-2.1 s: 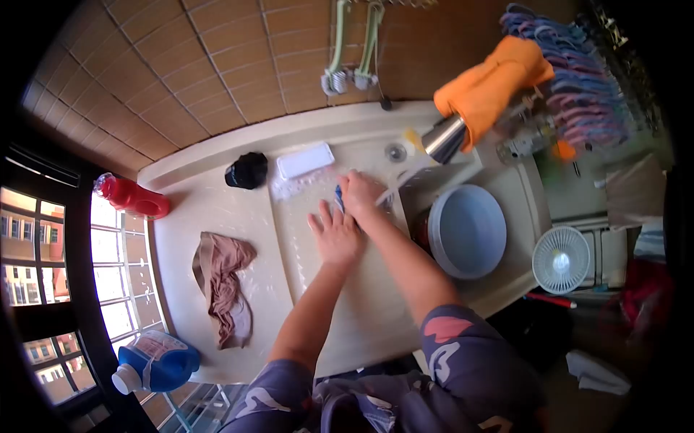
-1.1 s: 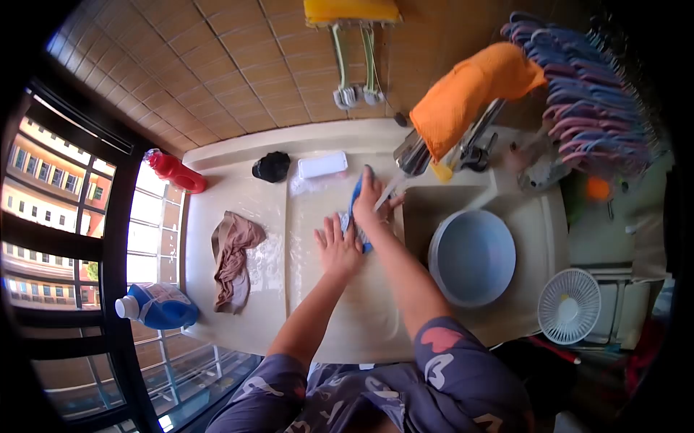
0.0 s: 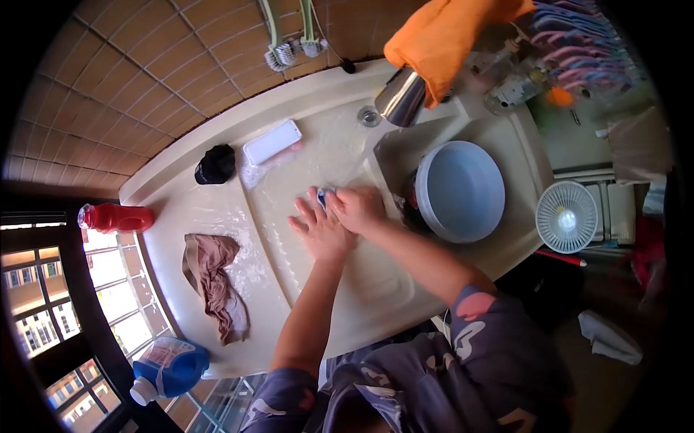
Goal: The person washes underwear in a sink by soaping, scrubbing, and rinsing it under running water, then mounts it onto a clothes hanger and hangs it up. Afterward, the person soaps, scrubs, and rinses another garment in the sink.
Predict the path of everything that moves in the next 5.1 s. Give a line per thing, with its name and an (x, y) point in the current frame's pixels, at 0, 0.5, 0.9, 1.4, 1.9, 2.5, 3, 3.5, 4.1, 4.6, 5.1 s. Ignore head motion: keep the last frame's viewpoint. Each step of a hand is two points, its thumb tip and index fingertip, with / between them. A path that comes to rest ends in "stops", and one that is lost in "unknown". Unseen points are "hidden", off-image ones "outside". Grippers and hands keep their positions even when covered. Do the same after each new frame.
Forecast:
light blue underwear with blue waistband: (324, 198) (332, 208) (356, 172) (358, 148) (356, 160) (342, 167) (337, 149) (353, 200) (351, 206) (340, 196) (341, 203)
left hand: (345, 217)/(325, 190) (300, 212)/(266, 200) (336, 190)/(353, 183) (335, 141)/(355, 144) (342, 144)/(347, 149) (303, 218)/(284, 202) (291, 208)/(273, 204) (319, 225)/(315, 201) (320, 198)/(300, 179) (317, 200)/(300, 182) (323, 199)/(300, 180)
right hand: (330, 197)/(340, 200) (358, 197)/(365, 174) (355, 161)/(363, 148) (345, 147)/(355, 142) (363, 118)/(357, 121) (395, 189)/(395, 174) (410, 150)/(398, 119) (390, 180)/(390, 171) (313, 174)/(323, 173) (307, 159)/(323, 164) (302, 154)/(316, 152)

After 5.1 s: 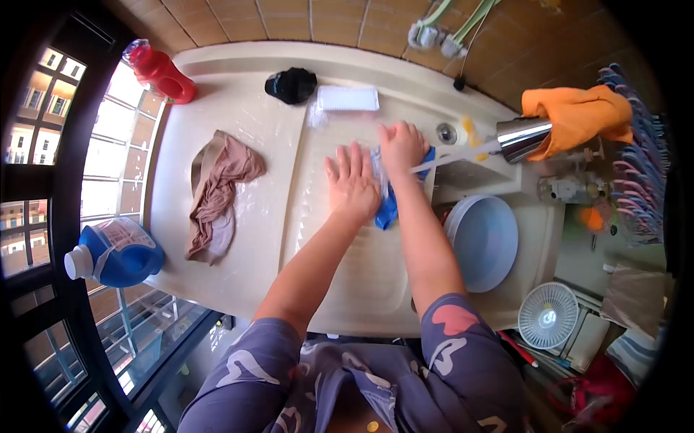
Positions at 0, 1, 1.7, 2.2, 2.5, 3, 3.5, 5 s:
light blue underwear with blue waistband: (387, 189) (387, 193) (413, 171) (427, 171) (429, 174) (436, 166) (455, 162) (453, 164)
left hand: (374, 176)/(364, 147) (379, 174)/(378, 159) (381, 152)/(395, 148) (419, 125)/(421, 146) (439, 143)/(442, 156) (447, 193)/(444, 159) (463, 168)/(470, 146) (458, 164)/(455, 152)
right hand: (381, 126)/(392, 132) (400, 133)/(401, 145) (444, 165)/(449, 154) (436, 162)/(431, 165) (439, 126)/(434, 139) (445, 167)/(440, 139) (459, 148)/(448, 134) (516, 144)/(515, 145)

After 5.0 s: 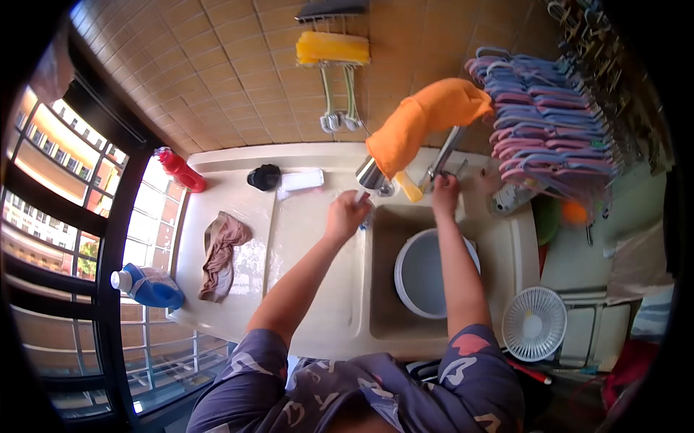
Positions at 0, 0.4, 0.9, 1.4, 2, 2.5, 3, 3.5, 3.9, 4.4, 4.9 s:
light blue underwear with blue waistband: (364, 208) (362, 209) (356, 246) (300, 284) (294, 273) (294, 261) (294, 250) (288, 262) (287, 251) (305, 282) (341, 286)
left hand: (368, 207)/(365, 199) (372, 200)/(363, 192) (370, 231)/(370, 224) (294, 255)/(291, 249) (281, 273)/(280, 265) (303, 245)/(300, 245) (295, 273)/(280, 232) (273, 250)/(268, 241) (289, 260)/(284, 259) (321, 293)/(304, 299) (294, 270)/(301, 270)
right hand: (439, 176)/(443, 177) (450, 165)/(454, 163) (377, 238)/(348, 245) (287, 282)/(284, 273) (288, 270)/(290, 268) (299, 254)/(301, 249) (299, 261)/(307, 244) (278, 278)/(288, 269) (289, 250)/(287, 248) (302, 270)/(297, 269) (334, 303)/(338, 270)

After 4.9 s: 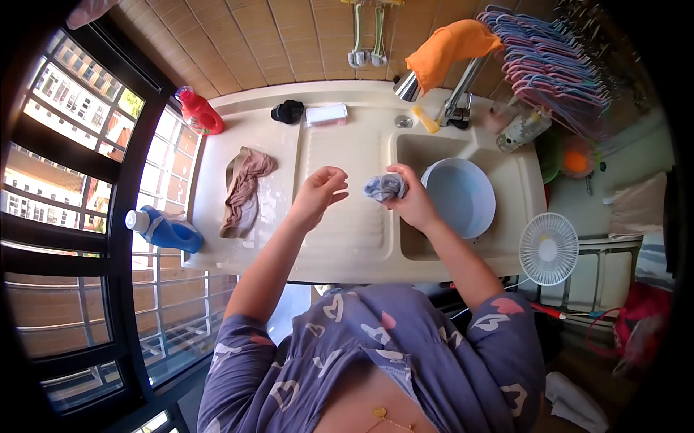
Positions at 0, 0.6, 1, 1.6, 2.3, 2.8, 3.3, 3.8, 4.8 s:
light blue underwear with blue waistband: (385, 187) (364, 191) (333, 185) (348, 183) (372, 185) (375, 180) (386, 153) (399, 165) (403, 144)
left hand: (340, 172)/(345, 175) (324, 192)/(321, 174) (306, 166)/(321, 158) (305, 184)/(311, 180) (309, 168)/(323, 149) (321, 134)/(322, 121) (322, 149)/(335, 108) (340, 155)/(351, 117) (389, 137)/(395, 112)
right hand: (378, 206)/(381, 171) (413, 177)/(403, 174) (344, 217)/(344, 184) (416, 136)/(412, 131) (439, 164)/(440, 160) (423, 202)/(435, 198) (446, 169)/(440, 140) (459, 180)/(457, 142) (603, 127)/(606, 130)

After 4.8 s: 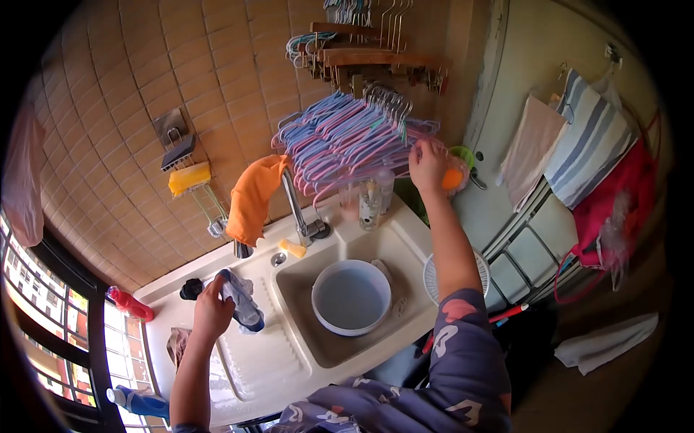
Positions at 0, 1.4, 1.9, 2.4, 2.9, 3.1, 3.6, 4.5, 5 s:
light blue underwear with blue waistband: (241, 300) (187, 327) (181, 334) (181, 339) (192, 341) (198, 345) (182, 328) (207, 345) (209, 334)
light blue clothes hanger with green neck: hidden (233, 338) (204, 341) (199, 342) (189, 362) (187, 362) (194, 320) (186, 327) (188, 323)
left hand: (227, 301)/(225, 280) (167, 321)/(169, 287) (158, 329)/(155, 298) (158, 331)/(156, 304) (162, 335)/(168, 304) (161, 335)/(176, 308) (181, 316)/(191, 297) (155, 321)/(155, 318) (137, 330)/(137, 330)
right hand: (415, 147)/(421, 146) (320, 359)/(299, 350) (285, 359)/(263, 348) (275, 355)/(256, 347) (240, 354)/(232, 348) (222, 340)/(216, 338) (200, 318)/(198, 306) (268, 315)/(257, 314) (287, 293)/(279, 289)

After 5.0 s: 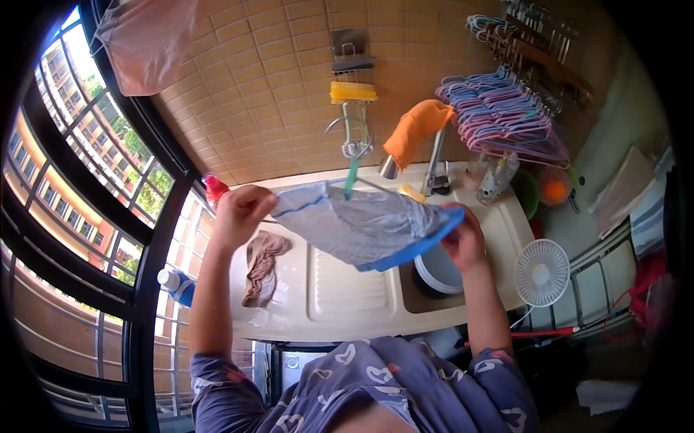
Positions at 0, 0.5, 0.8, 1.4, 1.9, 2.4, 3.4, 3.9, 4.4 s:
light blue underwear with blue waistband: (367, 225) (347, 206) (349, 211) (354, 212) (329, 193) (337, 207) (330, 203) (332, 208) (336, 208)
light blue clothes hanger with green neck: (347, 208) (342, 197) (325, 196) (321, 201) (285, 181) (292, 192) (297, 191) (297, 192) (309, 196)
left hand: (275, 200)/(270, 201) (270, 199)/(266, 200) (256, 204)/(255, 210) (252, 211)/(253, 216) (228, 204)/(237, 210) (232, 207)/(237, 217) (233, 207)/(238, 218) (231, 209)/(237, 218) (243, 211)/(247, 223)
right hand: (454, 211)/(445, 206) (427, 196)/(425, 191) (456, 192)/(448, 182) (440, 171)/(437, 168) (431, 183)/(425, 171) (460, 151)/(454, 145) (440, 164)/(432, 160) (452, 163)/(444, 157) (441, 174)/(431, 168)

